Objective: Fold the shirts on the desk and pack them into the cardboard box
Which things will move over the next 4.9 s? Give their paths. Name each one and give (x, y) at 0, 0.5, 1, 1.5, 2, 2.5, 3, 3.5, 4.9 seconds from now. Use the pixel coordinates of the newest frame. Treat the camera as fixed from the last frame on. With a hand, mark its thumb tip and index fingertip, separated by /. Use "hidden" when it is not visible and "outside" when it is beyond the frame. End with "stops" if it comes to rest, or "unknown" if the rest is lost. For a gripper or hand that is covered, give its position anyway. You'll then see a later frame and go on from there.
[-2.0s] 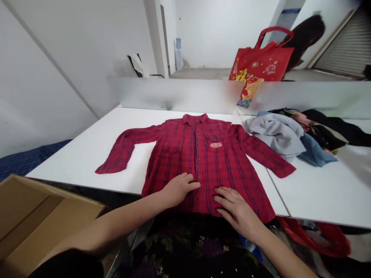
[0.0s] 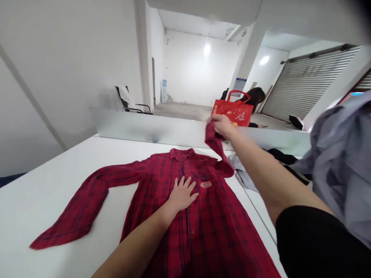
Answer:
red plaid shirt: (184, 207) (187, 209) (187, 210) (186, 202) (184, 199) (187, 206) stops
left hand: (199, 194)/(196, 182) (198, 192)/(195, 184) (163, 174)/(164, 175) (165, 170)/(167, 165) (126, 172)/(128, 172) (95, 195)/(87, 193) (85, 162)/(87, 154) (184, 178)/(194, 172) (152, 156)/(152, 159)
right hand: (215, 126)/(206, 124) (221, 165)/(216, 160) (227, 175)/(224, 175) (209, 175)/(206, 171) (204, 198)/(201, 195) (206, 202)/(202, 197) (207, 202)/(202, 199) (222, 193)/(218, 192) (223, 172)/(222, 168)

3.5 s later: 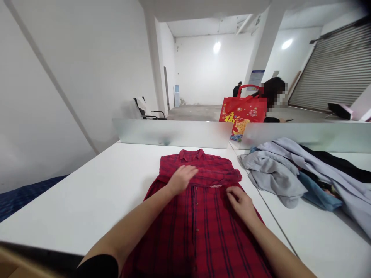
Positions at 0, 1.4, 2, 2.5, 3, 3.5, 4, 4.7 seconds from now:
red plaid shirt: (194, 205) (196, 204) (196, 203) (194, 205) (196, 203) (192, 209) (192, 208) (195, 218)
left hand: (190, 176)/(198, 171) (162, 158)/(162, 160) (167, 178)/(166, 169) (155, 187)/(161, 182) (146, 185)/(145, 187) (136, 228)/(135, 228) (116, 242)/(117, 247) outside/(121, 275)
right hand: (230, 192)/(226, 191) (233, 171)/(232, 168) (225, 175)/(225, 169) (233, 184)/(227, 179) (242, 188)/(246, 193) (205, 250)/(202, 248) (192, 249)/(200, 257) (280, 276)/outside

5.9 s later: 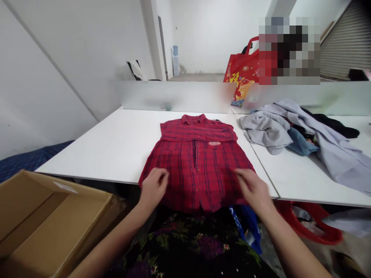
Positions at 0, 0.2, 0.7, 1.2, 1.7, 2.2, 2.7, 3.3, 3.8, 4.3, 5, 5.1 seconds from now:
left hand: (166, 176)/(168, 177) (196, 156)/(194, 156) (193, 153)/(194, 155) (192, 154)/(192, 155) (190, 153)/(193, 150) (154, 182)/(150, 186) (152, 201)/(149, 199) (195, 189)/(195, 191) (195, 191)/(195, 193) (193, 190)/(197, 191) (187, 201)/(192, 196) (186, 211)/(191, 209)
right hand: (237, 178)/(232, 172) (198, 162)/(197, 154) (197, 163)/(196, 154) (197, 163)/(194, 156) (192, 165)/(193, 155) (277, 202)/(277, 203) (247, 215)/(252, 217) (209, 190)/(205, 185) (209, 190)/(205, 185) (208, 190)/(205, 185) (208, 188)/(204, 185) (213, 189)/(210, 187)

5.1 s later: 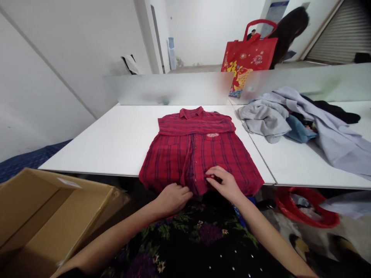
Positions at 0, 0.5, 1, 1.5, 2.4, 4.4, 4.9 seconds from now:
red plaid shirt: (195, 151) (194, 151) (195, 150) (195, 150) (195, 151) (200, 133) (198, 133)
left hand: (186, 200)/(191, 198) (205, 196)/(209, 195) (156, 153)/(151, 149) (147, 152)/(146, 152) (148, 187)/(142, 186) (162, 124)/(160, 129) (166, 120)/(164, 123)
right hand: (211, 179)/(208, 176) (218, 174)/(214, 171) (192, 143)/(195, 145) (195, 145)/(194, 145) (255, 185)/(255, 178) (233, 126)/(237, 129) unknown

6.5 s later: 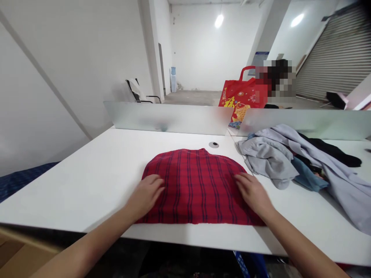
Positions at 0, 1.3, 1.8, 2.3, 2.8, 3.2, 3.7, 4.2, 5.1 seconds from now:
red plaid shirt: (196, 188) (194, 188) (199, 184) (198, 183) (202, 186) (181, 185) (163, 186) (162, 184) (167, 182)
left hand: (164, 188)/(166, 186) (166, 165)/(167, 159) (195, 154)/(193, 148) (187, 223)/(192, 195) (155, 197)/(155, 180) (156, 181)/(161, 178) (151, 178)/(149, 181) (145, 179)/(141, 180) (182, 210)/(188, 207)
right hand: (237, 182)/(232, 179) (243, 167)/(243, 168) (240, 191)/(241, 191) (241, 190)/(241, 184) (245, 190)/(243, 188) (201, 162)/(200, 159) (162, 193)/(156, 186) (166, 197)/(161, 191) (183, 150)/(186, 151)

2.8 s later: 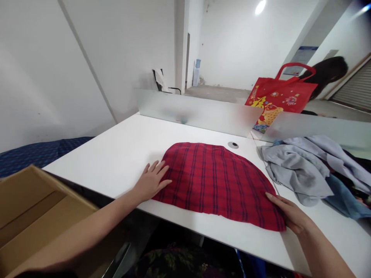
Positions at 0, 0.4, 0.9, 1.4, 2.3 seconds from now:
red plaid shirt: (216, 183) (198, 178) (181, 175) (179, 173) (182, 172)
left hand: (172, 183)/(173, 168) (175, 169)/(179, 167) (171, 165)/(167, 168) (165, 165)/(160, 165) (195, 201)/(201, 199)
right hand: (263, 197)/(261, 195) (223, 159)/(221, 156) (179, 181)/(174, 174) (182, 185)/(178, 179) (201, 145)/(203, 146)

